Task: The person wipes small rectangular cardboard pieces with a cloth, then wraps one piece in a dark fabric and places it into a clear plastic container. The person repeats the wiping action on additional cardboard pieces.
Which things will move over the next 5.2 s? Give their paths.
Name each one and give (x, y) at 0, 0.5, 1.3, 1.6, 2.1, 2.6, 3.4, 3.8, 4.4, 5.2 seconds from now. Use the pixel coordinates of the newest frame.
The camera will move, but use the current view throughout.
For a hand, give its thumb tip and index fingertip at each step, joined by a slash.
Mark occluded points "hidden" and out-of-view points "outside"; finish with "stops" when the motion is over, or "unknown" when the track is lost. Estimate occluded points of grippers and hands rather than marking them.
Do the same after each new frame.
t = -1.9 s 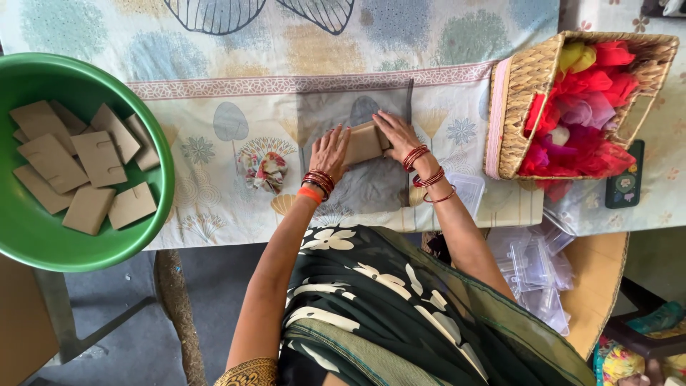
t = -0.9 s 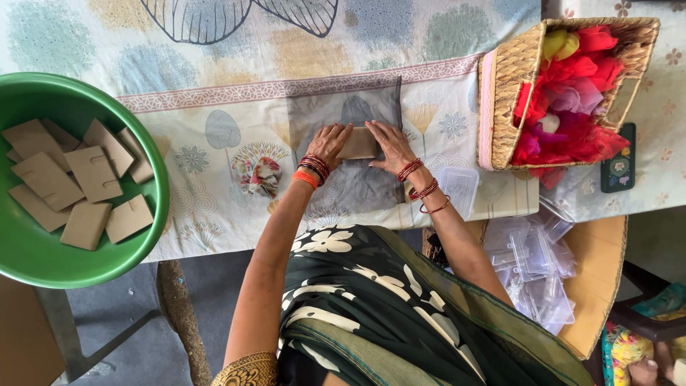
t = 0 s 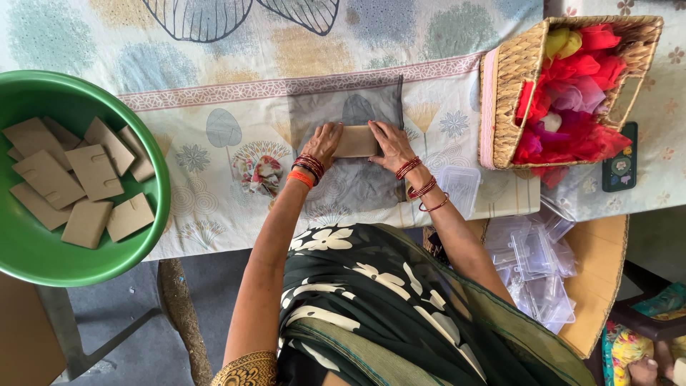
left hand: (329, 157)/(340, 122) (328, 158)/(341, 123) (321, 102)/(324, 85) (320, 113)/(325, 112) (320, 166)/(325, 163) (336, 151)/(336, 126) (347, 156)/(344, 117) (340, 156)/(338, 111) (339, 155)/(337, 117) (343, 139)/(346, 118)
right hand: (371, 162)/(369, 120) (371, 160)/(370, 121) (385, 94)/(379, 74) (388, 107)/(386, 102) (395, 153)/(389, 157) (403, 151)/(394, 156) (420, 115)/(424, 107) (368, 149)/(357, 117) (368, 155)/(360, 116) (372, 144)/(363, 117)

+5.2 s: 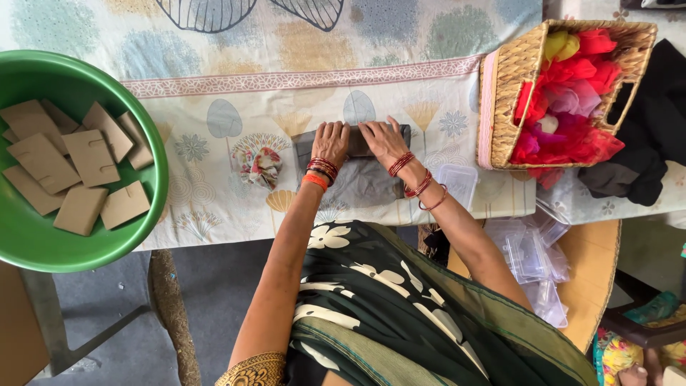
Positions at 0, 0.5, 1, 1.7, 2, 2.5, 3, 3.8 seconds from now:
brown cardboard piece: (357, 142) (355, 156) (354, 173) hidden hidden hidden hidden hidden
dark sheer fabric: (355, 164) (355, 172) (352, 181) (353, 176) (352, 137) (354, 108) (346, 116) (358, 127)
left hand: (342, 144)/(345, 123) (354, 162)/(349, 146) (348, 186)/(352, 179) (341, 187)/(334, 161) (340, 148)/(334, 123) (330, 105)/(335, 101) (323, 136)/(331, 111) (324, 125)/(341, 113)
right hand: (371, 149)/(362, 123) (369, 150)/(363, 144) (372, 182)/(360, 169) (365, 189)/(366, 162) (364, 150)/(365, 124) (370, 108)/(368, 93) (364, 134)/(362, 101) (391, 123)/(385, 119)

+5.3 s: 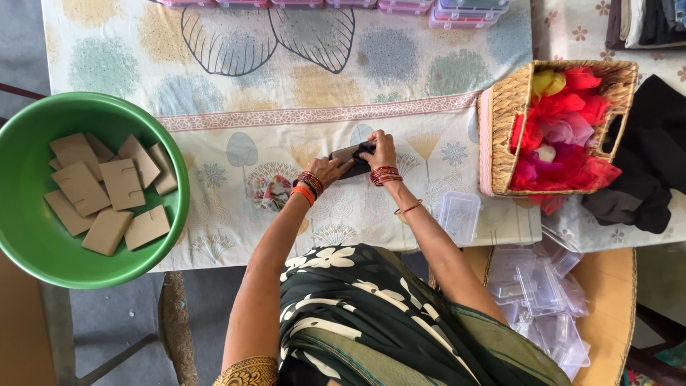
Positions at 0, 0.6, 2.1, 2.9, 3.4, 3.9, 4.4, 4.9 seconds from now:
dark sheer fabric: (352, 161) (353, 160) (352, 160) (356, 157) (316, 172) (265, 196) (295, 151) (331, 158)
clear plastic container: (459, 217) (459, 217) (459, 217) (449, 214) (405, 181) (363, 159) (359, 160) (355, 150)
left hand: (336, 170)/(354, 159) (353, 157)/(360, 154) (361, 185)/(347, 149) (366, 175)/(366, 142) (310, 160)/(325, 164) (267, 198)/(276, 183) (295, 154)/(292, 143) (326, 169)/(319, 146)
right hand: (360, 153)/(371, 138) (358, 169)/(358, 164) (354, 149)/(365, 157) (423, 220)/(463, 201) (389, 196)/(421, 168) (386, 172)/(391, 150) (389, 164)/(384, 160) (378, 158)/(379, 156)

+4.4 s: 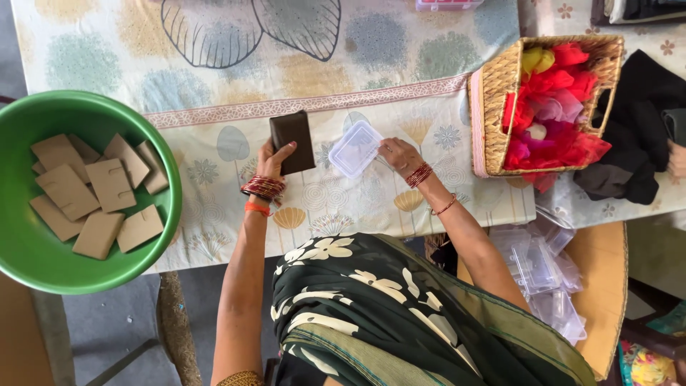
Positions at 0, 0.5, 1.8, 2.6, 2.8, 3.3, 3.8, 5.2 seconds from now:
dark sheer fabric: (292, 143) (329, 147) (352, 150) (351, 144) (351, 144) (341, 131) (325, 101) outside
clear plastic container: (356, 149) (351, 139) (348, 146) (351, 145) (351, 145) (341, 133) (325, 103) outside
left hand: (292, 145)/(288, 135) (324, 159)/(316, 136) (348, 152)/(362, 136) (313, 179)/(320, 174) (314, 177)/(313, 164) (327, 144)/(314, 132) (308, 118)/(293, 106) outside
right hand: (385, 152)/(381, 148) (374, 146)/(375, 144) (368, 133)/(371, 130) (368, 169)/(370, 166) (369, 174)/(374, 171) (359, 146)/(355, 141) (352, 149)/(358, 128) (365, 150)/(374, 124)

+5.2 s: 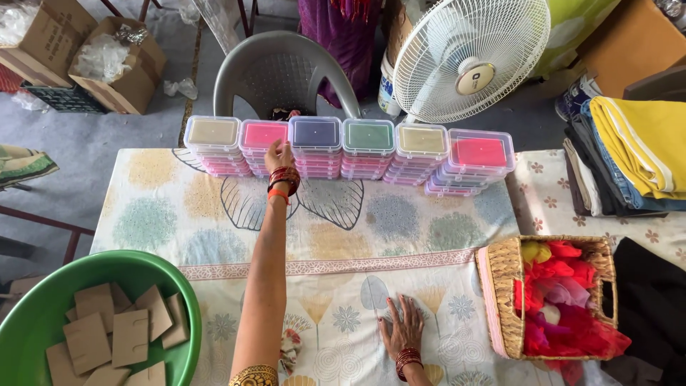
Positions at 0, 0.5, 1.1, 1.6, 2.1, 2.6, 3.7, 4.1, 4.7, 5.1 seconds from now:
small patterned cloth: (289, 345) (289, 345) (277, 355) (332, 358) (347, 363) (366, 357) (368, 327) (370, 339) (374, 307) (379, 318)
brown cardboard piece: (177, 322) (177, 322) (177, 322) (188, 334) (202, 349) (220, 368) (327, 362) stops
brown cardboard piece: (153, 312) (153, 312) (153, 312) (162, 305) (160, 298) (222, 340) (358, 333) (362, 333) (366, 330) (368, 336)
left hand: (291, 145)/(285, 141) (273, 332)/(248, 308) outside (209, 315)/(179, 292) (187, 318)/(169, 294) (226, 356)/(215, 323) (352, 310)/(365, 300) (352, 310)/(366, 293) (357, 306)/(374, 291) (357, 309)/(374, 294)
right hand: (381, 320)/(390, 295) (384, 321)/(392, 299) (286, 383)/(270, 361) (335, 354)/(332, 342) (350, 361)/(350, 346) (383, 348)/(369, 333) (364, 339)/(369, 306) (360, 340)/(353, 328) (373, 316)/(377, 289) (377, 323)/(382, 300)

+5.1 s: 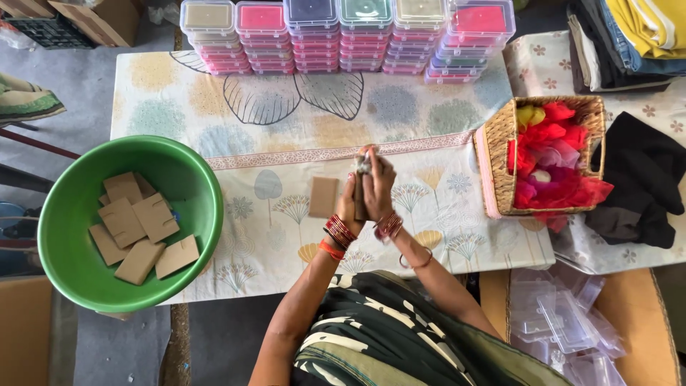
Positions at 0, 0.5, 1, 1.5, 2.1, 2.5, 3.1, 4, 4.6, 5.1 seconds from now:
small patterned cloth: (366, 163) (368, 158) (367, 158) (368, 165) (356, 184) (364, 172) (361, 171) (375, 169) (361, 186) (354, 189)
brown cardboard piece: (360, 194) (363, 195) (363, 194) (362, 198) (351, 196) (359, 201) (355, 201) (366, 206) (356, 205) (350, 205)
left hand: (349, 173)/(365, 163) (355, 174)/(372, 170) (355, 176)/(371, 172) (353, 181)/(369, 173) (343, 179)/(357, 171) (349, 183)/(362, 172) (346, 176)/(362, 172) (358, 188)/(373, 181) (348, 185)/(364, 185) (345, 183)/(356, 172)
right hand: (366, 177)/(368, 152) (368, 177)/(365, 155) (365, 176)/(371, 153) (367, 180)/(372, 156) (354, 200)/(360, 177) (367, 179)/(368, 161) (359, 188)/(363, 163) (372, 180)/(377, 158) (361, 197)/(361, 178) (354, 202)/(358, 178)

